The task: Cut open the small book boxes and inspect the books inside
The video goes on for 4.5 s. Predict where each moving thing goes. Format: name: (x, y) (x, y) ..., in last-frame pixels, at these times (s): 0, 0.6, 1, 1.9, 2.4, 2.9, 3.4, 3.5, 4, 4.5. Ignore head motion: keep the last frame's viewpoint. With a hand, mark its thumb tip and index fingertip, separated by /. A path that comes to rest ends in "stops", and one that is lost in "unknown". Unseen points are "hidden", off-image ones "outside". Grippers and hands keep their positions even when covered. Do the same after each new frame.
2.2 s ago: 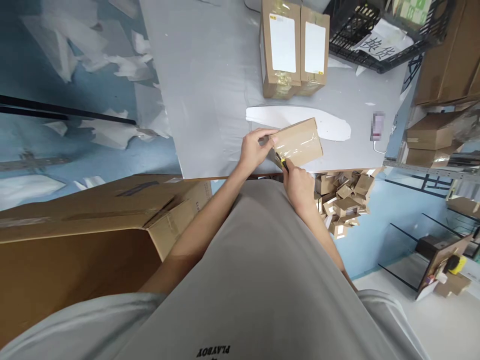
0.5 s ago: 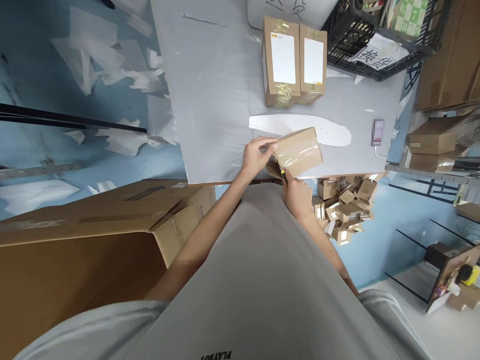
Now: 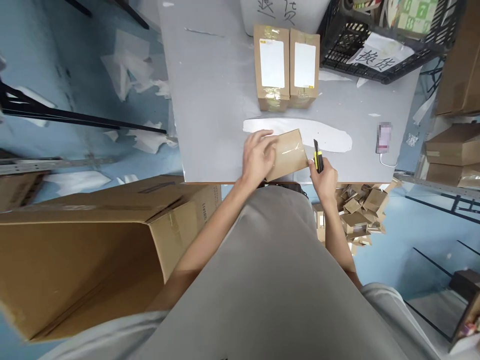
small cardboard box: (285, 155) (278, 154) stops
yellow and black utility knife: (318, 158) (322, 149) (313, 151) (307, 150) (305, 150) (308, 153) (319, 163) (329, 157) (347, 154) (357, 157)
left hand: (276, 145)/(279, 140) (302, 145)/(297, 141) (301, 145)/(297, 141) (296, 145)/(297, 143) (296, 145)/(298, 143) (298, 147)/(299, 145) (297, 147)/(296, 143) (298, 148)/(296, 144) (256, 158)/(245, 147) (252, 164)/(246, 153)
right hand: (310, 160)/(311, 164) (310, 153)/(305, 149) (307, 160)/(306, 147) (306, 161)/(308, 148) (306, 160)/(308, 149) (310, 163)/(308, 159) (312, 170)/(310, 160) (321, 161)/(321, 150) (341, 161)/(347, 155) (300, 150)/(295, 143)

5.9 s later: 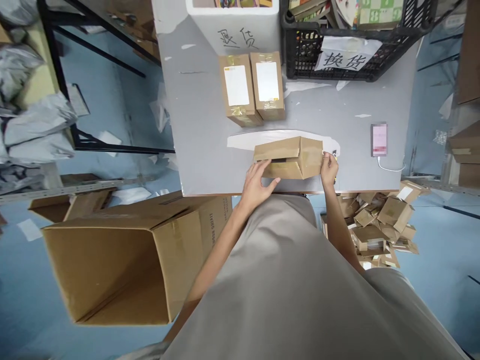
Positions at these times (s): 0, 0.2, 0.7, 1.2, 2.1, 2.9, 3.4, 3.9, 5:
small cardboard box: (289, 158) (292, 159) (269, 167) (267, 168) (266, 159) (260, 168) (258, 168) (263, 171) (263, 171)
left hand: (279, 178)/(272, 160) (275, 174)/(278, 164) (251, 185)/(263, 178) (261, 189)/(265, 175) (251, 182)/(252, 170) (247, 182)/(248, 169) (245, 181)/(247, 165) (263, 168)/(262, 158) (261, 165)/(264, 167)
right hand: (327, 152)/(321, 153) (330, 158)/(323, 159) (299, 163)/(296, 161) (288, 155)/(291, 141) (289, 139)/(287, 133) (249, 164)/(257, 161) (269, 166)/(274, 165) (269, 170)/(273, 168) (265, 169)/(270, 171)

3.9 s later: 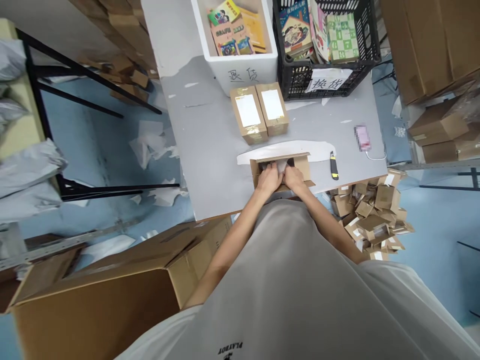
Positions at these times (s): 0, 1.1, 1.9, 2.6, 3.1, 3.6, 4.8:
small teal book: hidden hidden hidden hidden (286, 166) (294, 170) (309, 173)
white plastic wrapping: (281, 168) (282, 173) (282, 172) (279, 172) (281, 172) (284, 173) (291, 169)
left hand: (280, 173)/(276, 165) (276, 171)/(278, 173) (277, 173)/(278, 173) (274, 176)/(275, 175) (270, 172)/(267, 163) (268, 173)/(266, 162) (274, 166)/(273, 162)
right hand: (285, 173)/(286, 172) (282, 173)/(284, 175) (285, 176)/(287, 172) (283, 173)/(286, 173) (286, 172)/(289, 171) (295, 176)/(295, 175) (312, 177)/(318, 181)

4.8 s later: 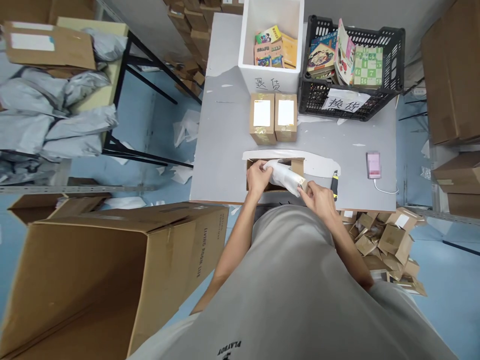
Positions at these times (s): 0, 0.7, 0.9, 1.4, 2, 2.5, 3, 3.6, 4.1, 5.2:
small teal book: (298, 184) (314, 184) (293, 177) (274, 177) (306, 154) (285, 160) (270, 132) (268, 127) (277, 120) (276, 121)
white plastic wrapping: (281, 175) (276, 178) (272, 178) (268, 180) (278, 176) (280, 188) stops
left hand: (269, 169)/(270, 166) (260, 173)/(261, 172) (263, 174)/(263, 171) (267, 180)/(265, 167) (280, 163)/(282, 165) (260, 147)/(263, 136) (261, 143)/(259, 138) (271, 146)/(262, 133) (271, 149)/(244, 125) (278, 158)/(276, 143)
right hand: (299, 189)/(306, 195) (321, 185)/(332, 196) (297, 178)/(304, 182) (275, 177)/(279, 177) (317, 163)/(320, 175) (297, 164)/(305, 169) (289, 104)/(294, 95) (279, 103)/(282, 93) (289, 96)/(277, 94) (269, 112)/(265, 86)

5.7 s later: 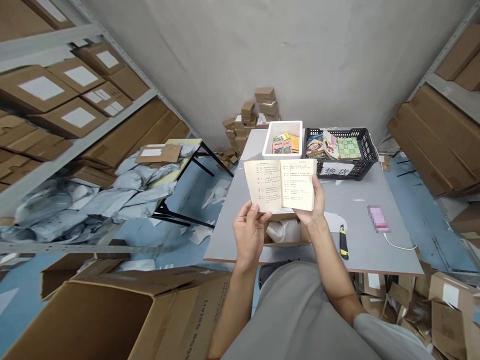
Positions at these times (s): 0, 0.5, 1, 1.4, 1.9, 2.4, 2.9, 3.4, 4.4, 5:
small teal book: (281, 185) (282, 186) (289, 191) (283, 188) (277, 190) (278, 190) (288, 192) (289, 192) (257, 199) (259, 198)
left hand: (257, 201)/(260, 199) (261, 203)/(264, 202) (279, 212)/(280, 209) (258, 205)/(260, 204) (285, 217)/(283, 206) (284, 213)/(283, 205) (261, 210)/(263, 206) (265, 211)/(267, 208) (256, 219)/(260, 211) (241, 205)/(242, 196)
right hand: (312, 172)/(289, 168) (306, 175)/(285, 171) (286, 188)/(284, 175) (309, 178)/(292, 170) (276, 193)/(284, 172) (277, 193)/(285, 170) (319, 181)/(300, 167) (318, 180)/(296, 168) (257, 191)/(255, 184) (270, 184)/(265, 184)

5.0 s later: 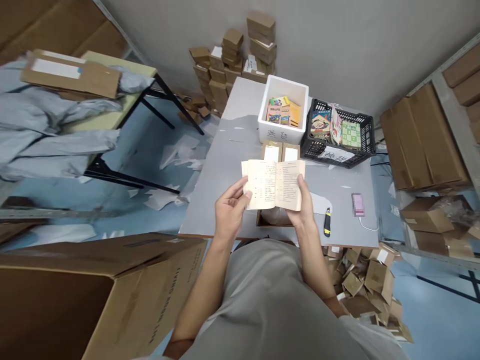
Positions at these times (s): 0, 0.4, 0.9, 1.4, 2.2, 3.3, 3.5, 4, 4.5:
small teal book: (275, 185) (258, 186) (254, 188) (251, 203) (227, 223) (258, 233) (259, 232) (257, 222) (256, 215)
left hand: (254, 192)/(249, 178) (252, 193)/(257, 188) (232, 191)/(235, 184) (221, 204)/(225, 194) (205, 230)/(210, 213) (226, 239)/(230, 222) (229, 236)/(232, 220) (258, 254)/(257, 222) (270, 247)/(269, 217)
right hand: (297, 174)/(281, 169) (257, 181)/(273, 167) (276, 183)/(269, 173) (279, 205)/(273, 185) (235, 226)/(239, 210) (277, 243)/(277, 219) (277, 240)/(277, 219) (257, 219)/(263, 211) (250, 226)/(251, 214)

